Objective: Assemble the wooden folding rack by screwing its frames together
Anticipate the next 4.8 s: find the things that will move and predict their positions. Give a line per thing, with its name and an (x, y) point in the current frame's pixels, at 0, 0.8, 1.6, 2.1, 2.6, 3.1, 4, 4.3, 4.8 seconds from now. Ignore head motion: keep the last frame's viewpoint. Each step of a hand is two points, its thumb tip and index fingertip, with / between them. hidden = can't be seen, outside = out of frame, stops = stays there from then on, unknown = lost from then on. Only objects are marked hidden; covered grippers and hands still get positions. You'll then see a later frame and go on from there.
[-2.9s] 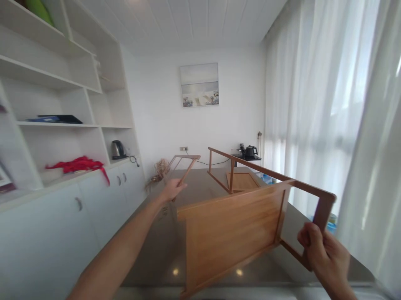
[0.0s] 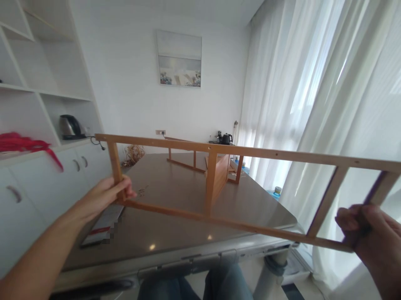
wooden ladder-shaped side frame: (212, 183) (215, 168) hidden hidden (194, 180) (187, 181) (200, 179) (198, 177) (195, 174)
wooden side frame with attached shelf panel: (216, 169) (218, 168) (232, 175) (230, 163) stops
left hand: (130, 179)/(127, 187) (209, 208)/(207, 208) (249, 215)/(245, 206) (190, 232)/(194, 236) (173, 214)/(177, 213) (187, 193)/(181, 185) (190, 183)/(189, 179) (190, 181)/(189, 176) (187, 178)/(186, 174)

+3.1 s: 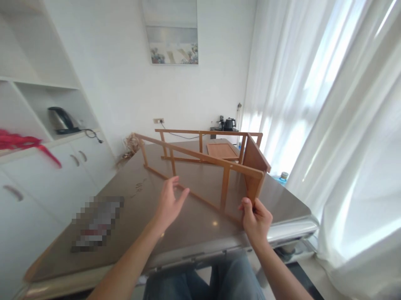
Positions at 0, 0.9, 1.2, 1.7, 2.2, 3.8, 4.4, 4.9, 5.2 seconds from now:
wooden ladder-shaped side frame: (185, 173) (201, 170) (199, 167) (196, 164) (186, 164) (199, 173) (200, 177) (184, 174) (186, 174)
left hand: (186, 188)/(179, 178) (190, 175)/(189, 170) (190, 172)/(189, 167) (187, 169)/(186, 164) (183, 172)/(182, 167) (192, 180)/(188, 181) (193, 182)/(192, 183) (189, 177)/(186, 184) (190, 176)/(187, 183)
right hand: (245, 198)/(242, 210) (264, 191)/(266, 193) (259, 187)/(262, 189) (251, 177)/(254, 180) (249, 180)/(254, 184) unknown

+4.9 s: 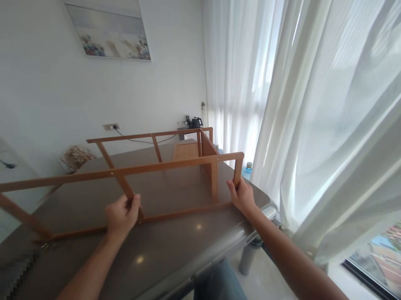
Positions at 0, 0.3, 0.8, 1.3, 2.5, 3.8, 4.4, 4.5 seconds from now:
wooden ladder-shaped side frame: (128, 195) (132, 193) (138, 193) (151, 187) (148, 189) (157, 185) (154, 187) (153, 187)
left hand: (139, 195)/(138, 204) (141, 194)/(140, 202) (128, 193)/(118, 207) (222, 162)/(219, 151) stops

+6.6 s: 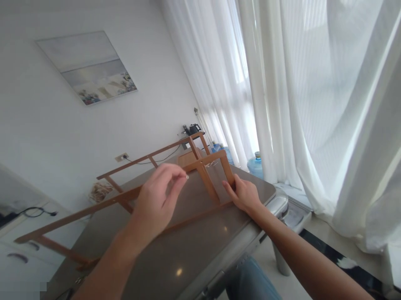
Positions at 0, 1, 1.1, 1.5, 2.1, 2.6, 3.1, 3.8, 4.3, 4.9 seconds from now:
small metal screw: (187, 177) (205, 155) (206, 157) (206, 159) (203, 163) hidden hidden (202, 165) (204, 164) hidden
left hand: (183, 178)/(187, 181) (204, 155)/(206, 158) (205, 156)/(207, 158) (205, 158)/(208, 161) (199, 164)/(205, 157) (202, 162)/(207, 158) (202, 162)/(208, 159) (198, 165)/(207, 157) (202, 165)/(207, 158) (203, 162)/(205, 157)
right hand: (224, 182)/(233, 187) (246, 176)/(242, 171) (236, 173)/(233, 168) (209, 161)/(203, 161) (210, 165)/(207, 167) (206, 165)/(203, 166) (206, 164)/(200, 165) (207, 165)/(202, 163) (214, 168)/(208, 160) (225, 198)/(214, 195)

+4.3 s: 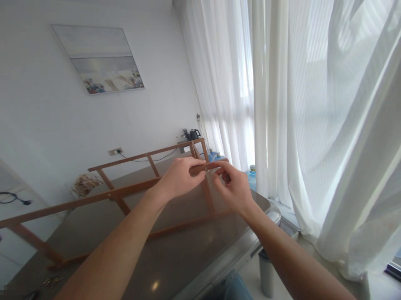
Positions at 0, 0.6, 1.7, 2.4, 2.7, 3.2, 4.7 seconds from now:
wooden ladder-shaped side frame: (124, 208) (126, 213) (124, 217) (125, 214) (124, 212) (124, 213) (123, 217)
small metal hex key: hidden hidden hidden (213, 176) (210, 172) (209, 171) (201, 172)
right hand: (216, 175)/(211, 166) (222, 206)/(212, 203) (219, 226)/(211, 223) (223, 180)/(219, 178) (218, 175)/(212, 173) (218, 176)/(210, 175) (204, 176)/(201, 176)

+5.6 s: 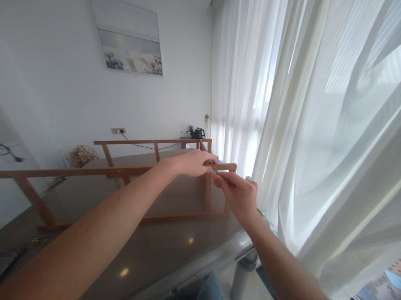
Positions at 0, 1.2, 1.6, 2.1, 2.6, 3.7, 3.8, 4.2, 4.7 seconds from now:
left hand: (213, 170)/(216, 169) (213, 170)/(216, 168) (212, 169)/(216, 168) (212, 169)/(216, 167) (212, 170)/(215, 169) (212, 170)/(215, 169) (213, 172)/(216, 167) (200, 188)/(196, 189) (213, 191)/(206, 192)
right hand: (217, 176)/(216, 177) (220, 173)/(219, 173) (219, 178)/(220, 180) (216, 181)/(215, 179) (216, 181)/(216, 179) (221, 179)/(219, 174) (221, 178)/(220, 176) (218, 177)/(220, 184) (218, 177)/(214, 175)

